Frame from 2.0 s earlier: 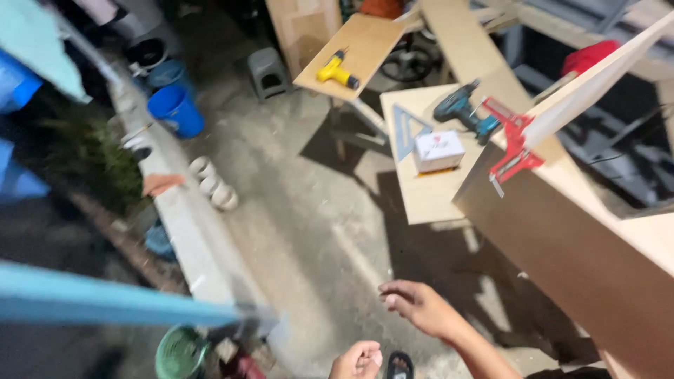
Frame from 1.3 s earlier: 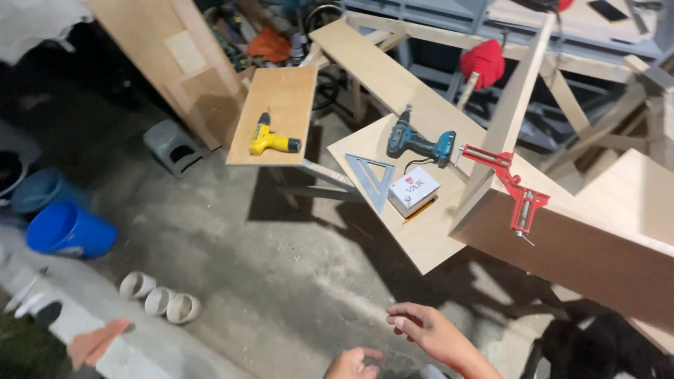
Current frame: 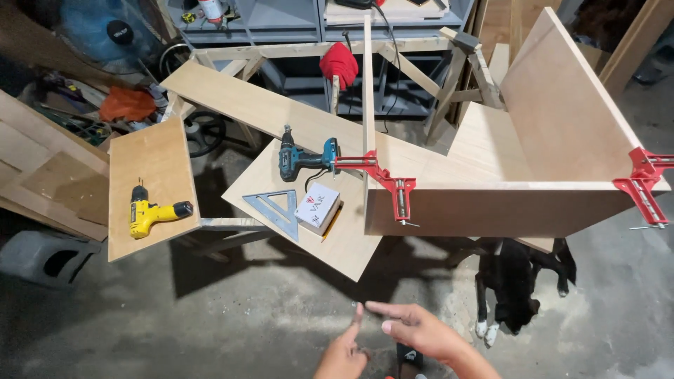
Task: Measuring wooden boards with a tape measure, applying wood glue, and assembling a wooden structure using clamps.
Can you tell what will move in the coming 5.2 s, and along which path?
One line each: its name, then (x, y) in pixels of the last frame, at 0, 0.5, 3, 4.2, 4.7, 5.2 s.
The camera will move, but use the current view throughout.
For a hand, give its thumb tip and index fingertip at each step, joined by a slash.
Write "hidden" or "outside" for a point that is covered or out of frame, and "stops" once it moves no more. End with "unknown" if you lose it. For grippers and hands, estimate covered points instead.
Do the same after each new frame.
yellow and black tape measure: (189, 17) (189, 17) hidden hidden hidden (163, 26)
left hand: (364, 352)/(359, 302) (373, 346)/(352, 302) outside/(5, 246) (196, 17)/(198, 12) (198, 20)/(206, 11) (147, 29)/(158, 20)
right hand: (384, 326)/(365, 305) (381, 321)/(361, 299) (26, 164)/(29, 166) unknown

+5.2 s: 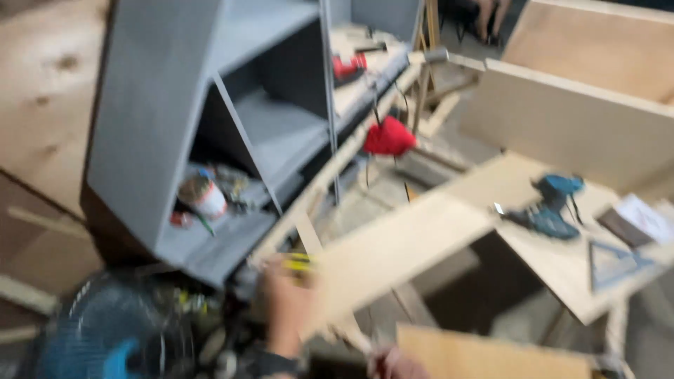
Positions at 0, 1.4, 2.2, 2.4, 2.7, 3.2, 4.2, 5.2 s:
yellow and black tape measure: (297, 266) outside outside outside outside outside outside outside
left hand: (325, 286)/(297, 264) outside outside outside outside outside outside (610, 16)/(600, 21)
right hand: (390, 363)/(384, 375) outside outside outside outside outside outside (578, 10)/(576, 15)

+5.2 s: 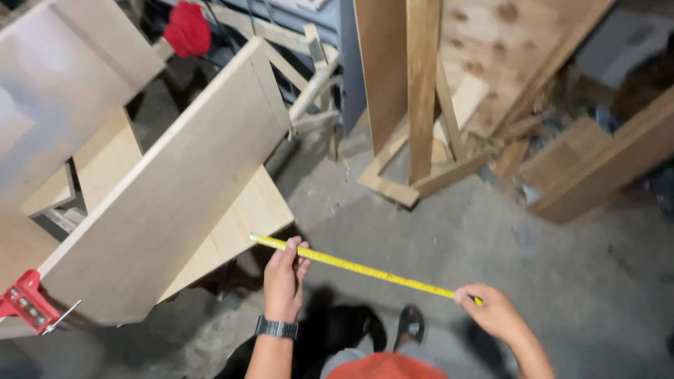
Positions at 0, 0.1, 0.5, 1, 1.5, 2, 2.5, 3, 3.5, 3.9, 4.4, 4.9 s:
yellow and black tape measure: (474, 300) (491, 272) (467, 211) (379, 201) (273, 186) (256, 177) (275, 184) (278, 118) (207, 92) (208, 107) (66, 111) (179, 117)
left hand: (293, 247)/(302, 244) (300, 238)/(309, 235) (284, 251)/(293, 245) (203, 314)/(214, 299) (144, 300)/(166, 289) (160, 261)/(179, 252) (168, 246)/(185, 240) (137, 272)/(164, 251) outside outside (16, 250)/(49, 250) (28, 259)/(39, 270)
right hand: (461, 301)/(458, 305) (474, 271)/(470, 278) (452, 216)/(450, 221) (372, 206)/(373, 208) (284, 193)/(288, 195) (259, 187)/(264, 191) (281, 192)/(285, 199) (269, 131)/(265, 131) (199, 106)/(199, 106) (201, 120)/(204, 125) unknown

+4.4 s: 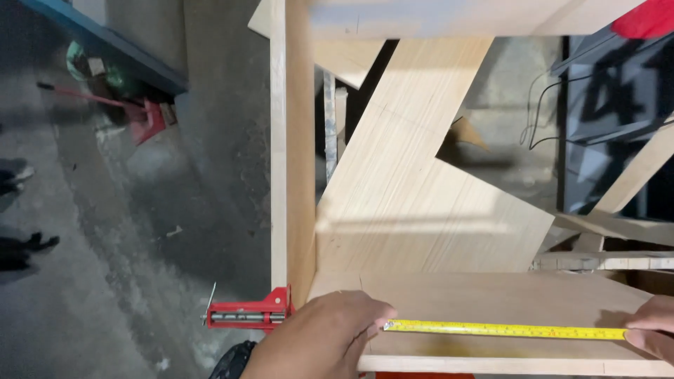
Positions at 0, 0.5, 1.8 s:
yellow and black tape measure: (653, 336) (652, 343) outside
left hand: (380, 324)/(389, 325) (373, 327)/(372, 355) (382, 330)/(377, 352)

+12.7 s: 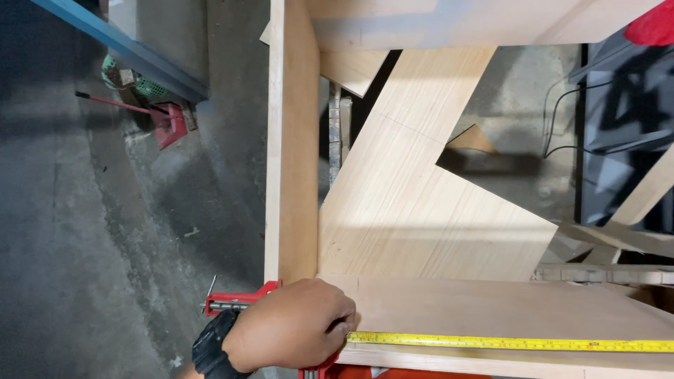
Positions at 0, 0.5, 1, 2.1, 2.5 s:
yellow and black tape measure: (658, 346) (671, 337) (672, 304) (436, 333) (432, 324)
left hand: (338, 324)/(331, 345) (347, 301)/(344, 317) (369, 302)/(368, 315) (397, 332)/(404, 305) (378, 323)/(371, 295)

